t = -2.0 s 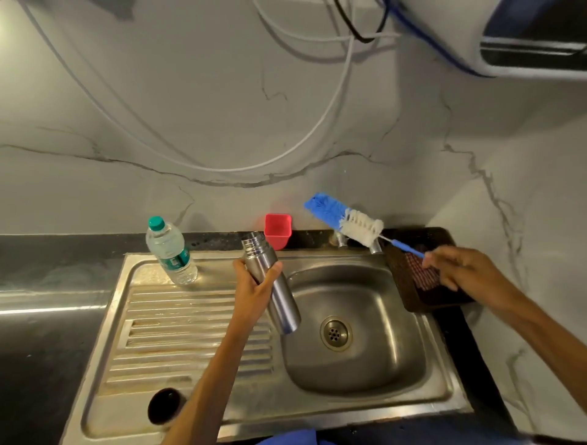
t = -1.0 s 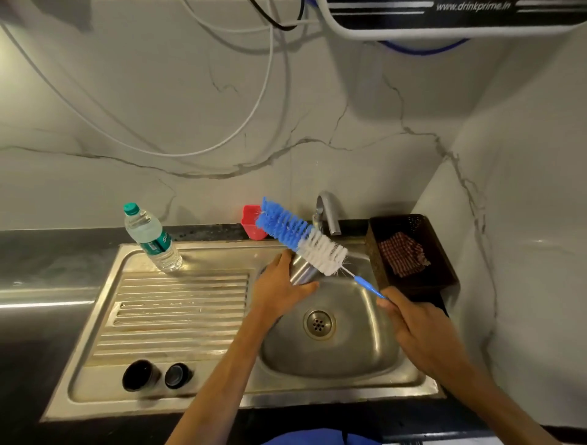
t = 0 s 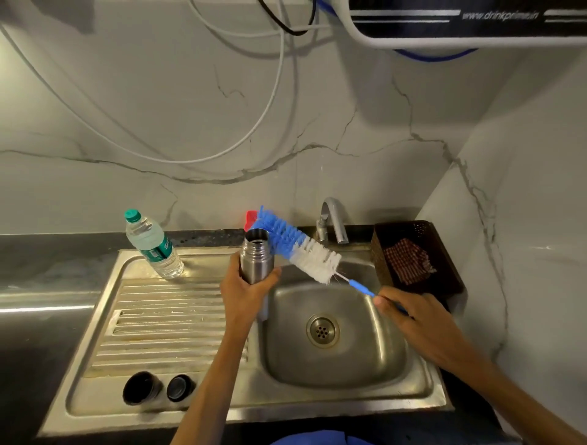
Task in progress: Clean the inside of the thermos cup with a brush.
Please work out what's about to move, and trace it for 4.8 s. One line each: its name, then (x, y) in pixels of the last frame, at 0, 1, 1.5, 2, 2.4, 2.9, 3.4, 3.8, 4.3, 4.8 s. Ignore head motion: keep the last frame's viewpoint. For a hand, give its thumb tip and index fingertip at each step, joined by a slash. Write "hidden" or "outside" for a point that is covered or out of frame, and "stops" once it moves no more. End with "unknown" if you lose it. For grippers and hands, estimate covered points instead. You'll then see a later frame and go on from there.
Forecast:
stainless steel thermos: (258, 273) (273, 265) (291, 303) (288, 303) (286, 303) (236, 276) (246, 286) (247, 293) (239, 291) (185, 266)
blue and white bottle brush: (317, 261) (311, 265) (313, 273) (299, 290) (305, 271) (285, 294) (268, 278) (245, 285) (272, 279) (256, 278)
left hand: (281, 272)/(256, 253) (299, 269)/(262, 251) (294, 327)/(298, 295) (305, 319)/(305, 292) (302, 296)/(290, 277) (217, 249)/(240, 253) (216, 253)/(243, 250) (212, 262)/(237, 269) (210, 257)/(223, 260) (150, 246)/(170, 243)
right hand: (375, 300)/(381, 314) (349, 328)/(353, 349) (382, 309)/(398, 331) (381, 287)/(410, 300) (372, 301)/(397, 327) (347, 335)/(342, 354) (311, 331)/(325, 362) (291, 325)/(313, 356) (310, 323)/(329, 356) (306, 312)/(331, 341)

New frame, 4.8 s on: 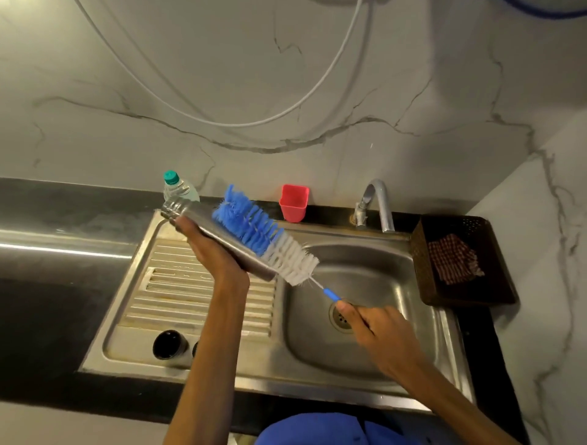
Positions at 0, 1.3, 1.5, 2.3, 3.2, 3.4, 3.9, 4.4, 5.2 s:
stainless steel thermos: (220, 238) (293, 265) (252, 242) (251, 260) (241, 234) (245, 234) (256, 228) (295, 226) (313, 247)
blue and white bottle brush: (293, 260) (305, 230) (300, 258) (323, 183) (311, 170) (320, 169) (336, 166) (328, 220) (337, 221)
left hand: (188, 214)/(206, 211) (268, 225)/(287, 223) (224, 206)/(246, 209) (248, 232)/(236, 233) (252, 213)/(245, 205) (259, 223)/(247, 206) (256, 202)/(249, 204) (270, 188)/(296, 193) (282, 196)/(314, 202)
right hand: (344, 304)/(367, 338) (335, 287)/(358, 323) (337, 309)/(362, 345) (361, 168)/(378, 177) (345, 141)/(361, 140) (359, 141)/(378, 147) (389, 170)/(405, 188) (369, 275)/(368, 292) (370, 283)/(371, 313)

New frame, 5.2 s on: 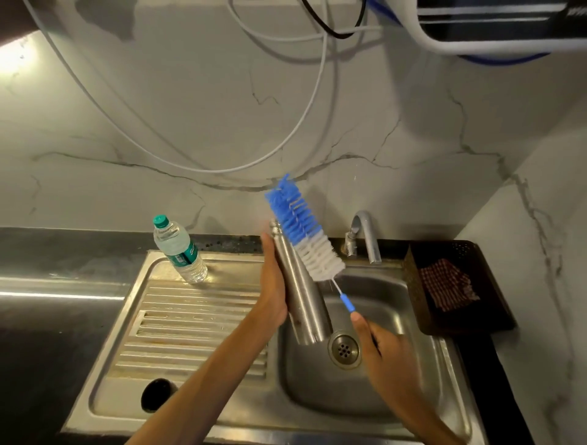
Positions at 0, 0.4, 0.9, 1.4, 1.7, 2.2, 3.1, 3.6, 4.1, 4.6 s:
stainless steel thermos: (300, 284) (307, 284) (308, 277) (282, 263) (292, 277) (265, 268) (265, 256) (263, 268) (267, 265) (303, 274)
blue and white bottle brush: (321, 257) (325, 256) (331, 258) (330, 282) (319, 265) (312, 283) (325, 306) (319, 294) (308, 290) (337, 269)
left hand: (266, 235)/(299, 238) (289, 226)/(312, 239) (289, 225)/(312, 232) (268, 222)/(294, 227) (277, 235)/(297, 240) (234, 233)/(272, 232) (244, 239)/(263, 256) (237, 235)/(270, 249) (249, 238)/(275, 249) (263, 247)/(300, 243)
right hand: (357, 320)/(361, 351) (359, 320)/(355, 347) (367, 321)/(372, 352) (377, 345)/(373, 362) (362, 320)/(366, 346) (363, 337)/(366, 361) (385, 342)/(396, 363) (377, 334)/(387, 359) (359, 341)/(365, 371) (376, 328)/(379, 361)

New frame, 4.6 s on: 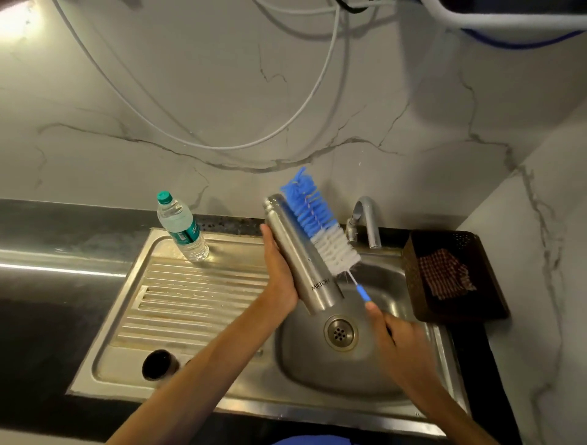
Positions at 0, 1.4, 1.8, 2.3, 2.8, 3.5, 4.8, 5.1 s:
stainless steel thermos: (303, 254) (290, 252) (296, 251) (269, 247) (281, 254) (260, 237) (242, 231) (269, 281)
blue and white bottle brush: (337, 250) (327, 268) (342, 265) (334, 278) (324, 275) (312, 272) (317, 275) (313, 241)
left hand: (265, 226)/(301, 224) (268, 214)/(303, 223) (269, 215)/(301, 222) (268, 212)/(273, 229) (265, 220)/(296, 227) (233, 210)/(270, 210) (217, 208)/(247, 207) (248, 247)/(276, 259)
right hand: (371, 309)/(373, 340) (368, 326)/(373, 359) (383, 323)/(391, 357) (382, 334)/(390, 362) (365, 330)/(373, 358) (357, 326)/(371, 361) (356, 329)/(360, 362) (362, 260)/(389, 287)

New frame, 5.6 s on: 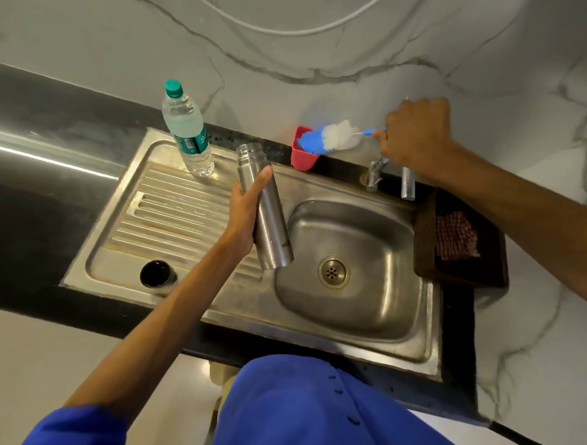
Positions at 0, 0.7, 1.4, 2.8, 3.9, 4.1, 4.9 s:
stainless steel thermos: (265, 206) (284, 197) (349, 178) (346, 163) (346, 150) (374, 200) (345, 159)
blue and white bottle brush: (341, 136) (386, 126) (394, 183) (394, 199) (389, 191) (414, 165) (400, 189)
left hand: (273, 171)/(262, 176) (278, 161)/(278, 176) (323, 139)/(358, 147) (348, 129)/(365, 146) (381, 141)/(363, 141) (401, 215)/(373, 177) (367, 141)/(354, 141)
right hand: (378, 124)/(401, 130) (438, 127)/(477, 141) (423, 242)/(438, 284) (419, 262)/(434, 305) (413, 257)/(426, 298) (418, 238)/(426, 282) (411, 256)/(420, 298)

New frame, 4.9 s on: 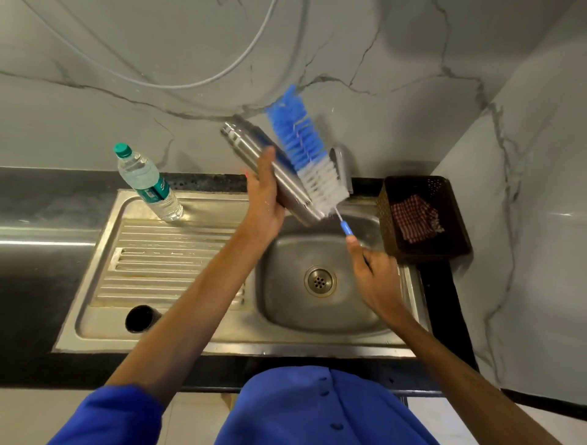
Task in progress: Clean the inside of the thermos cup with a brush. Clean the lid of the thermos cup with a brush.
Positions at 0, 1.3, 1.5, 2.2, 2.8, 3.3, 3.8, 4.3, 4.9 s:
stainless steel thermos: (275, 172) (180, 207) (160, 223) (66, 287) (68, 316) (71, 311) stops
blue and white bottle brush: (325, 184) (289, 196) (274, 175) (235, 167) (233, 174) (240, 173) (278, 140) (270, 148) (284, 131)
small black thermos stopper lid: hidden (176, 322) (176, 322) (176, 322) (176, 322) (180, 316) (201, 295) (218, 243) (232, 239)
left hand: (281, 152)/(279, 155) (204, 211)/(173, 191) (180, 230)/(155, 205) (85, 299)/(65, 271) (100, 336)/(54, 330) (183, 337)/(190, 307) (210, 300)/(189, 288) (213, 238)/(211, 240) (222, 230)/(232, 239)
right hand: (350, 240)/(369, 277) (343, 207)/(366, 235) (325, 166)/(356, 185) (272, 154)/(317, 164) (265, 160)/(310, 169) (279, 158)/(323, 167) (319, 121)/(351, 124) (295, 127)/(314, 116) (320, 103)/(349, 96)

